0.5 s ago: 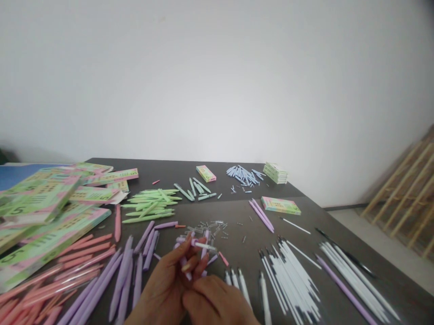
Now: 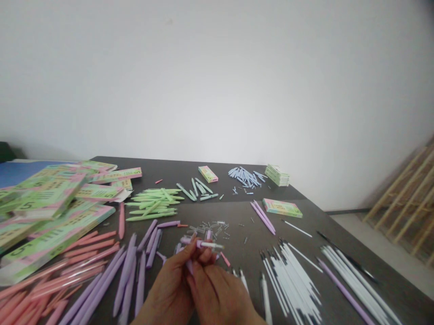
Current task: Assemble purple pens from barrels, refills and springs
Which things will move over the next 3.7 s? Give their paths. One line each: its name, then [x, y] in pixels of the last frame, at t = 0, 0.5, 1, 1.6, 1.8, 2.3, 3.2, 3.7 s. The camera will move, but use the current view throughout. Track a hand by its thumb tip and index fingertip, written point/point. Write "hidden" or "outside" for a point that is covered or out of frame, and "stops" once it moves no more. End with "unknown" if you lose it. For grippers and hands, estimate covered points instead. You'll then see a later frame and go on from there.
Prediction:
purple pen (upper barrel with clip): [193, 243] [186, 236] [191, 239] [192, 240] [191, 240] [192, 240] [191, 242] [185, 249]
white ink refill: [212, 246] [204, 238] [205, 243] hidden hidden hidden hidden hidden
purple tapered lower barrel: [190, 267] [252, 252] [229, 249] [220, 244] [216, 244] [218, 246] [216, 249] [201, 272]
left hand: [202, 242]/[202, 245] [191, 238]/[190, 234] [196, 241]/[197, 237] [202, 240]/[204, 237] [203, 241]/[203, 238] [203, 238]/[202, 236] [203, 237]/[204, 238] [196, 226]/[201, 233]
right hand: [194, 279]/[191, 265] [261, 262]/[261, 254] [236, 259]/[229, 248] [230, 249]/[221, 243] [228, 244]/[226, 262] [221, 245]/[219, 252] [214, 254]/[215, 256] [200, 267]/[199, 295]

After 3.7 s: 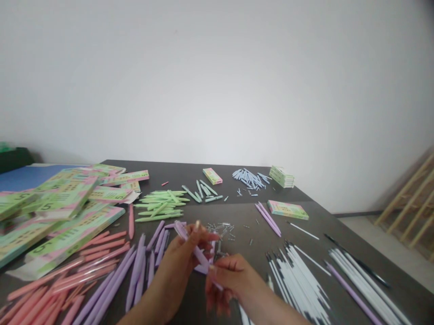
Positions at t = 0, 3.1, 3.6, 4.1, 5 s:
purple pen (upper barrel with clip): [193, 248] [266, 211] [266, 210] [265, 208] [273, 218]
right hand: [208, 265]/[207, 293] [272, 220]/[273, 217] [272, 218]/[274, 215] [266, 220]/[266, 214] [226, 245]/[218, 241]

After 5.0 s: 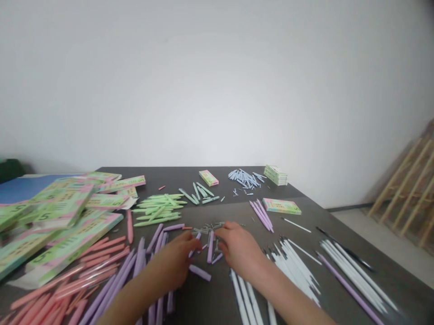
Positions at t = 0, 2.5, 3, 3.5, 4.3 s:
purple pen: hidden [132, 312] [143, 303] [155, 294] [177, 264]
right hand: [223, 243]/[215, 240] [221, 250]/[217, 252] [214, 259]/[208, 261] [213, 260]/[207, 263] [210, 256]/[205, 233]

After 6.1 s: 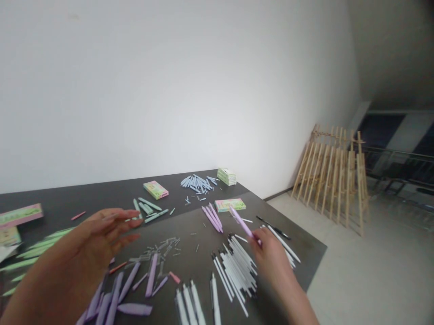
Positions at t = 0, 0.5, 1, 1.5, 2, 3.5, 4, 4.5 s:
purple pen: [244, 227] [273, 260] [262, 271] stops
purple pen: hidden hidden outside outside outside hidden [252, 276] [252, 276]
right hand: [251, 240]/[250, 245] [282, 276]/[284, 281] [250, 276]/[251, 255] outside outside unknown

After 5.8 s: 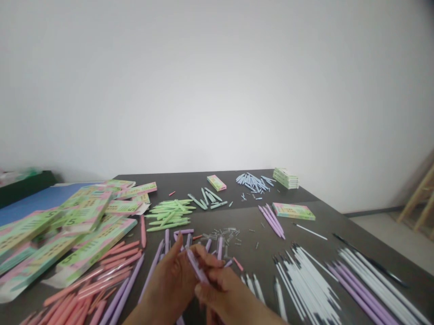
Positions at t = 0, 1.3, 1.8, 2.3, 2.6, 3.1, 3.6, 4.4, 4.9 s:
purple pen (upper barrel with clip): [197, 269] [180, 288] [186, 261] [192, 253] [199, 241] [205, 236] [199, 238] [167, 227] [173, 229]
purple tapered lower barrel: hidden hidden hidden [209, 266] [217, 251] [223, 245] [217, 248] [220, 254] [218, 266]
left hand: [189, 235]/[201, 255] [177, 244]/[187, 246] [176, 236]/[188, 232] [196, 246]/[196, 243] [196, 233]/[194, 233] [203, 231]/[201, 231] [198, 231]/[196, 231] [167, 220]/[167, 220] [177, 223]/[175, 224]
right hand: [194, 282]/[194, 300] [183, 321]/outside [200, 283]/[197, 294] [207, 275]/[213, 285] [221, 245]/[220, 254] [227, 236]/[224, 248] [222, 242]/[218, 249] [224, 258]/[226, 262] [212, 290]/[212, 262]

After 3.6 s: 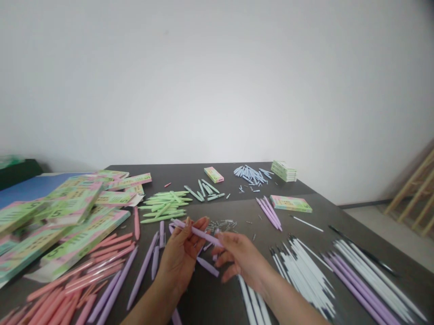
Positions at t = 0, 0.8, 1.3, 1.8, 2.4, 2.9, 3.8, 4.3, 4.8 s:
purple pen (upper barrel with clip): [194, 231] [161, 220] [167, 222] [181, 228] [201, 229] [197, 232] [198, 231] [202, 236] [203, 241]
purple tapered lower barrel: [214, 241] [216, 247] [213, 258] stops
white ink refill: hidden [181, 228] [188, 233] [208, 241] [231, 229] [226, 222] [219, 227] [214, 230] [218, 249]
left hand: [193, 224]/[191, 224] [160, 213]/[160, 212] [171, 216]/[169, 216] [185, 221]/[184, 222] [212, 233]/[213, 229] [207, 226]/[196, 212] [206, 224]/[194, 214] [209, 227]/[201, 216] [213, 232]/[208, 221]
right hand: [218, 235]/[215, 242] [220, 251]/[222, 255] [208, 282]/[208, 255] [223, 246]/[219, 262] [245, 232]/[243, 243] [234, 230]/[236, 238] unknown

